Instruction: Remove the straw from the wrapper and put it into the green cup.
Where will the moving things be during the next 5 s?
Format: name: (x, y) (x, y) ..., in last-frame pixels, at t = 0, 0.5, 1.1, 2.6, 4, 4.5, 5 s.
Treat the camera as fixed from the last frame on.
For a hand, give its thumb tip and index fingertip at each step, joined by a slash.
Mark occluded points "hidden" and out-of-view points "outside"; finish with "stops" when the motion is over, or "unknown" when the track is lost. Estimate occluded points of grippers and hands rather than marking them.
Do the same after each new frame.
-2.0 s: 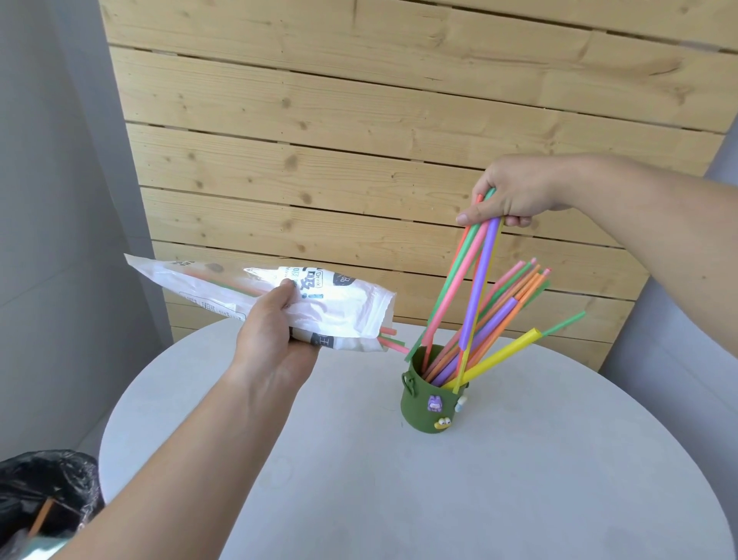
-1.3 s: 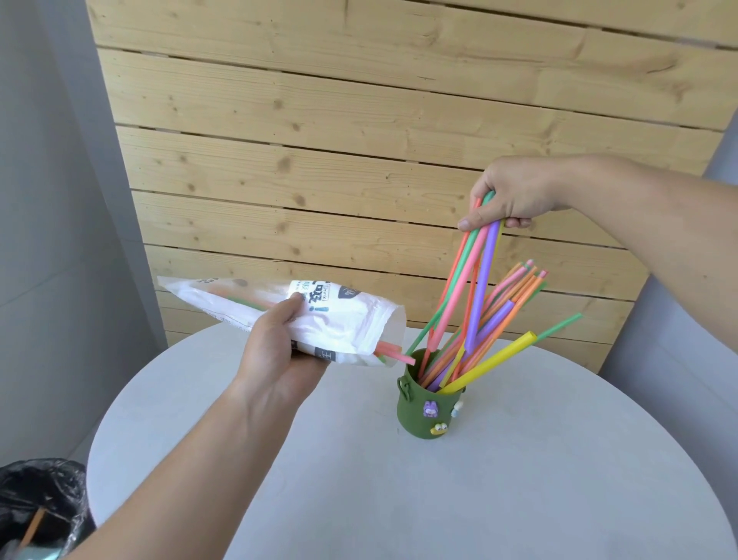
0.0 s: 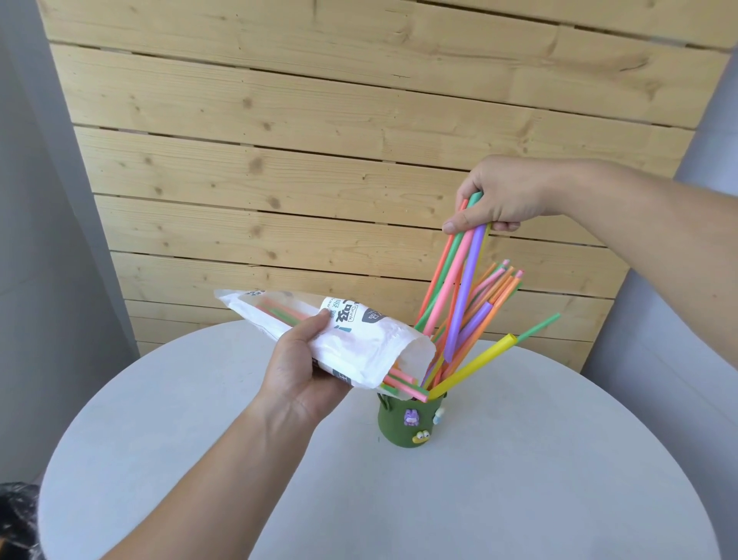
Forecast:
white plastic straw wrapper: (329, 335) (336, 342) (248, 327) (264, 333) (168, 273) (154, 282) (183, 295)
bunch of purple, pink, green and red straws: (454, 286) (455, 282) (434, 322) (442, 333) hidden hidden hidden
left hand: (342, 316)/(360, 314) (349, 327)/(366, 325) (257, 308)/(271, 300) (279, 316)/(295, 313) (216, 251)/(228, 249) (213, 266)/(214, 269) (235, 284)/(238, 288)
right hand: (441, 230)/(468, 228) (437, 229)/(465, 224) (417, 272)/(450, 265) (427, 305)/(450, 298) (351, 335)/(320, 379) (373, 345)/(359, 376) (353, 348)/(350, 374)

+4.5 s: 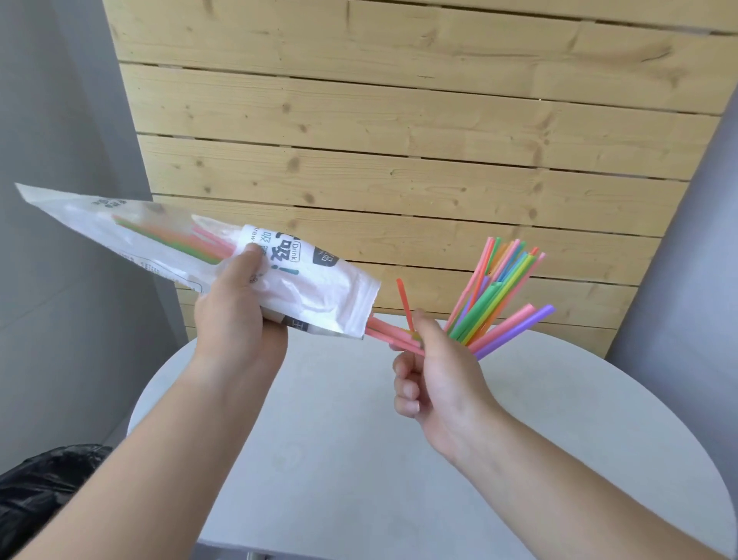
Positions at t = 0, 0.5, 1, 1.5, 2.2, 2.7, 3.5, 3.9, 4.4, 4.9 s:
white plastic straw wrapper: (225, 263) (245, 276) (235, 281) (242, 289) (225, 294) (244, 297) (250, 297) stops
bunch of pink, yellow and green straws: (386, 331) (388, 337) (396, 330) (404, 327) (493, 285) (515, 283) (492, 259) (495, 263) (481, 281) (458, 309)
left hand: (270, 251)/(271, 253) (287, 267)/(289, 270) (278, 267)/(280, 270) (281, 272)/(285, 273) (262, 276)/(262, 272) (280, 281)/(283, 279) (285, 280)/(288, 277) (286, 280)/(288, 277) (289, 280)/(291, 277) (290, 279)/(294, 275)
right hand: (406, 319)/(394, 346) (389, 321)/(386, 344) (413, 313)/(408, 329) (429, 308)/(434, 332) (571, 238)/(592, 260) (567, 234)/(583, 247) (504, 211)/(528, 214) (510, 216)/(529, 220) (487, 239)/(511, 237) (444, 260)/(470, 264)

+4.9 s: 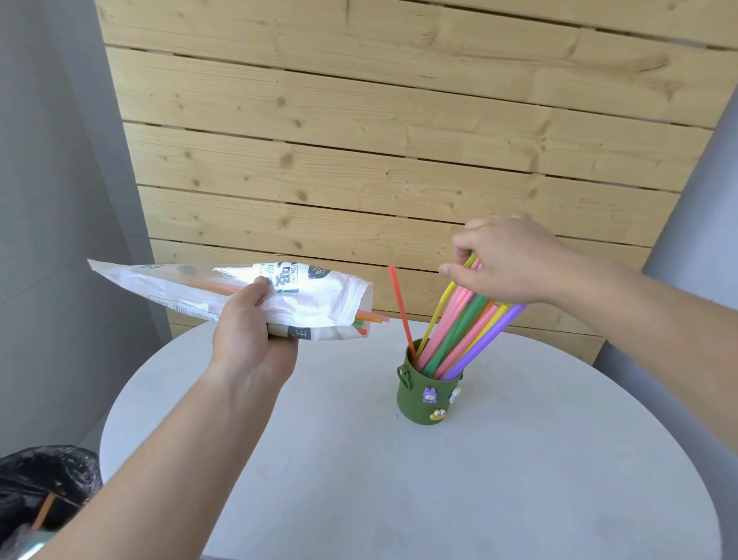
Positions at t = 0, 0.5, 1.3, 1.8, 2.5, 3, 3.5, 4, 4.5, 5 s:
white plastic straw wrapper: (242, 297) (230, 283) (230, 249) (213, 228) (238, 209) (231, 263) (228, 278) (217, 278) (204, 278) (191, 283)
bunch of pink, yellow and green straws: (452, 314) (439, 325) hidden hidden hidden hidden hidden hidden hidden hidden
bunch of pink and coral straws: hidden hidden hidden (396, 328) (406, 364) (393, 331) (395, 315) (397, 298) (401, 277) (452, 266)
left hand: (280, 279)/(284, 275) (267, 263)/(275, 258) (286, 239)/(289, 243) (268, 215)/(273, 217) (310, 224)/(302, 215) (278, 254)/(280, 256) (270, 264)/(278, 265) (262, 264)/(267, 256) (246, 264)/(249, 258) (234, 265)/(235, 261)
right hand: (439, 264)/(465, 269) (452, 236)/(456, 254) (401, 297)/(401, 321) (411, 301)/(395, 324) (401, 337)/(399, 360) (424, 304)/(417, 340) (439, 286)/(439, 331) (453, 264)/(453, 315) (473, 244)/(481, 277) (533, 223)/(545, 247)

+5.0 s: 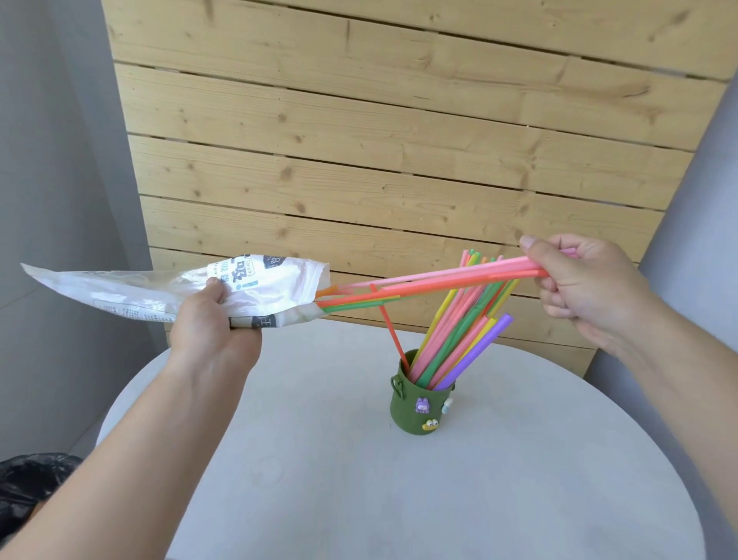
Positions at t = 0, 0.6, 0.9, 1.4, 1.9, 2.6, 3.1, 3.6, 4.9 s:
white plastic straw wrapper: (190, 292) (195, 297) (201, 297) (205, 297) (210, 297) (209, 298) (214, 297) (217, 286) (238, 257)
bunch of pink and coral straws: (444, 279) (516, 275) (501, 285) (474, 304) (497, 303) (454, 324) (451, 322) hidden (473, 314)
left hand: (233, 276)/(234, 272) (237, 283)/(239, 278) (242, 284)/(240, 277) (247, 283)/(246, 278) (250, 283)/(252, 275) (250, 283)/(255, 276) (254, 284)/(259, 277) (257, 270)/(265, 264) (281, 253)/(285, 254)
right hand: (521, 240)/(532, 263) (559, 220)/(580, 243) (519, 226)/(545, 243) (476, 248)/(508, 260) (512, 242)/(541, 259) (440, 276)/(471, 283) (438, 295)/(459, 258) (438, 273)/(428, 269) (405, 324)/(389, 340)

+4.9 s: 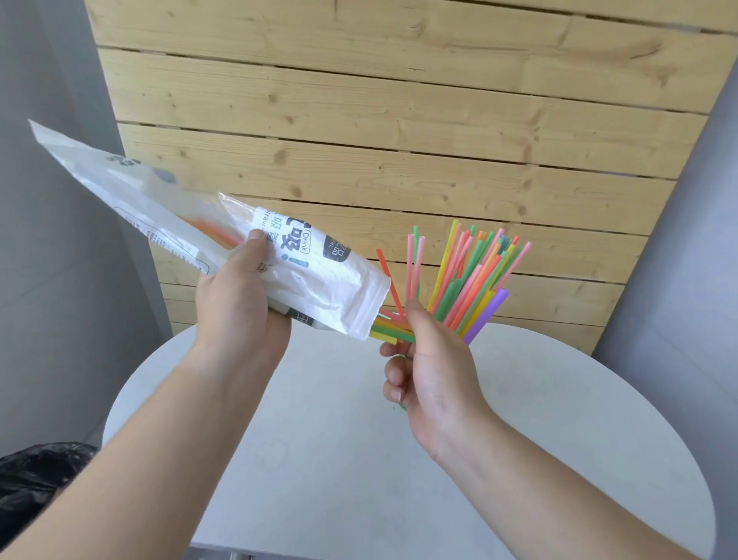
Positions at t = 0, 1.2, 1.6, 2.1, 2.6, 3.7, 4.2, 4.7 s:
white plastic straw wrapper: (228, 240) (234, 279) (215, 277) (200, 284) (218, 281) (238, 284) (229, 274) (270, 240)
bunch of pink, orange, yellow and green straws: (390, 327) (391, 302) (425, 281) (478, 272) (513, 270) (444, 304) (428, 307) hidden
left hand: (273, 235)/(278, 236) (271, 267)/(283, 263) (251, 265)/(263, 259) (241, 266)/(246, 262) (257, 266)/(264, 262) (274, 268)/(285, 262) (267, 257)/(279, 247) (314, 246)/(321, 243)
right hand: (403, 304)/(386, 321) (428, 268)/(431, 296) (499, 236)/(508, 257) (559, 219)/(575, 237) (558, 206)/(576, 222) (429, 252)/(460, 253) (451, 253)/(452, 288) (395, 338)/(371, 355)

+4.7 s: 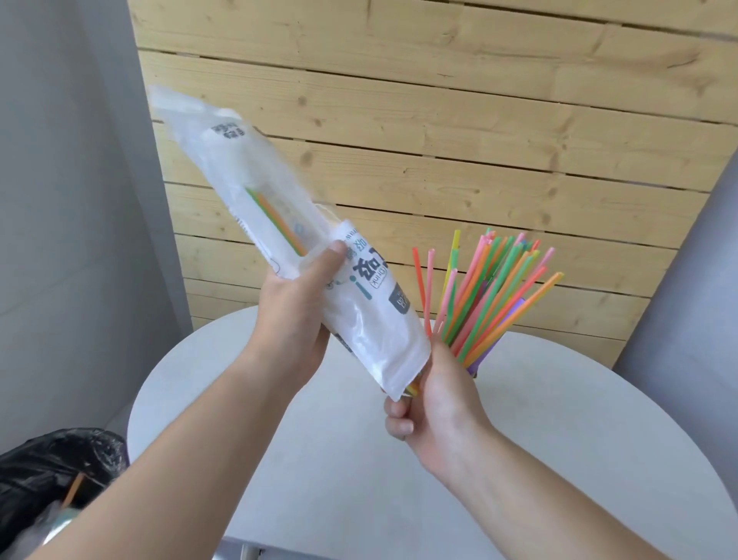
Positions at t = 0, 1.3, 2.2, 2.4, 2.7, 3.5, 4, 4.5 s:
white plastic straw wrapper: (300, 240) (280, 216) (253, 265) (255, 270) (255, 275) (259, 276) stops
bunch of yellow, green and orange straws: (412, 388) (409, 377) (445, 311) (477, 294) (520, 285) (511, 292) (468, 315) (470, 316)
left hand: (343, 248)/(348, 244) (334, 237)/(335, 218) (285, 243)/(295, 237) (286, 248)/(297, 243) (285, 254)/(295, 248) (288, 252)/(298, 247) stops
right hand: (417, 342)/(393, 358) (393, 343)/(394, 350) (513, 300)/(512, 303) (554, 268)/(558, 274) (600, 244)/(602, 246) (523, 242)/(540, 242) (454, 276)/(473, 283) (464, 260)/(471, 245)

